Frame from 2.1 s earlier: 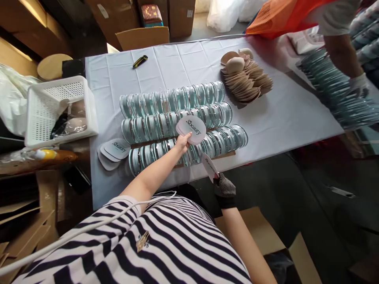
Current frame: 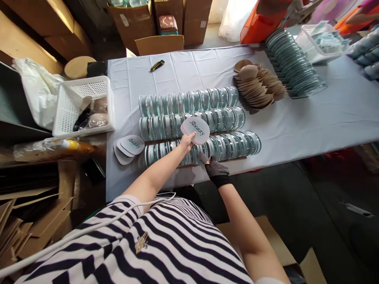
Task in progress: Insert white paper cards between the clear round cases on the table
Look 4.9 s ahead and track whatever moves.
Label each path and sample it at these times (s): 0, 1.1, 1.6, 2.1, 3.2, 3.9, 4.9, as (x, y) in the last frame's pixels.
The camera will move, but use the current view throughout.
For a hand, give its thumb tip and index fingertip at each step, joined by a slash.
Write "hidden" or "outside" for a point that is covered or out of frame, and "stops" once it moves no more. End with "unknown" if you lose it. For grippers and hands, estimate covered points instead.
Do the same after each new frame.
stack of white printed paper cards: (195, 129) (196, 129) (195, 130) (199, 132) (180, 130) (180, 131) (175, 139)
left hand: (197, 132)/(195, 130) (198, 133)/(196, 130) (195, 132)/(194, 129) (199, 135)/(198, 133) (181, 132)/(180, 131) (180, 132)/(178, 129) (178, 141)/(178, 139)
right hand: (207, 162)/(209, 162) (197, 149)/(196, 148) (197, 159)/(198, 158) unknown

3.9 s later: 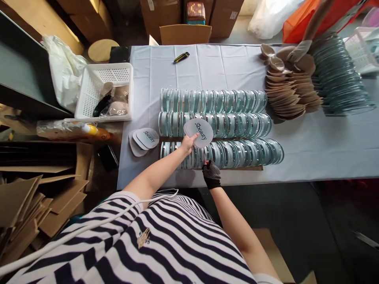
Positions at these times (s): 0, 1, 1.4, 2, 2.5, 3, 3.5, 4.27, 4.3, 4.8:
stack of white printed paper cards: (198, 132) (194, 139) (188, 130) (188, 131) (188, 132) (185, 140) (177, 135) (174, 134) (175, 135) (175, 139)
white printed paper card: hidden (198, 141) (198, 176) hidden hidden hidden hidden hidden hidden hidden
white printed paper card: hidden hidden hidden hidden hidden (190, 142) (187, 175) hidden hidden hidden
left hand: (199, 133)/(196, 129) (197, 143)/(196, 140) (189, 130)/(188, 129) (188, 132)/(187, 131) (188, 134)/(188, 133) (189, 142)/(188, 141) (177, 134)/(176, 133) (174, 134)/(174, 133) (174, 134)/(174, 133) (177, 138)/(177, 137)
right hand: (205, 161)/(204, 162) (203, 148)/(206, 139) (205, 179)/(206, 173) (196, 164)/(196, 165) (190, 162)/(187, 163) (195, 151)/(199, 139) (191, 181)/(192, 175) (183, 168)/(181, 168) (182, 168)/(180, 168) (186, 150)/(193, 138)

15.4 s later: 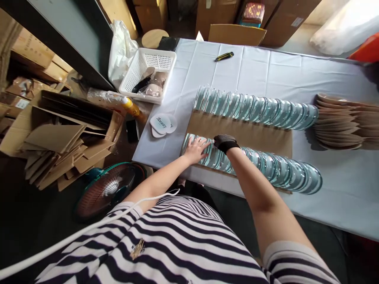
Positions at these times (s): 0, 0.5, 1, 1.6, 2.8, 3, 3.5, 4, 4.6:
left hand: (208, 153)/(212, 143) (205, 153)/(209, 144) (201, 150)/(202, 140) (219, 156)/(222, 145) (231, 163)/(234, 150) (230, 163)/(234, 151) (229, 165)/(234, 152) (245, 170)/(248, 156) (246, 170)/(251, 157)

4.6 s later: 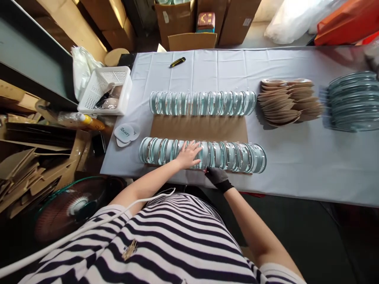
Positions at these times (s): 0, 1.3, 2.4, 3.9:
left hand: (201, 160)/(204, 147) (225, 164)/(227, 149) (238, 162)/(239, 148) (237, 163)/(236, 148)
right hand: (207, 167)/(207, 167) (231, 147)/(231, 145) (242, 151)/(241, 151) (238, 177)/(235, 175)

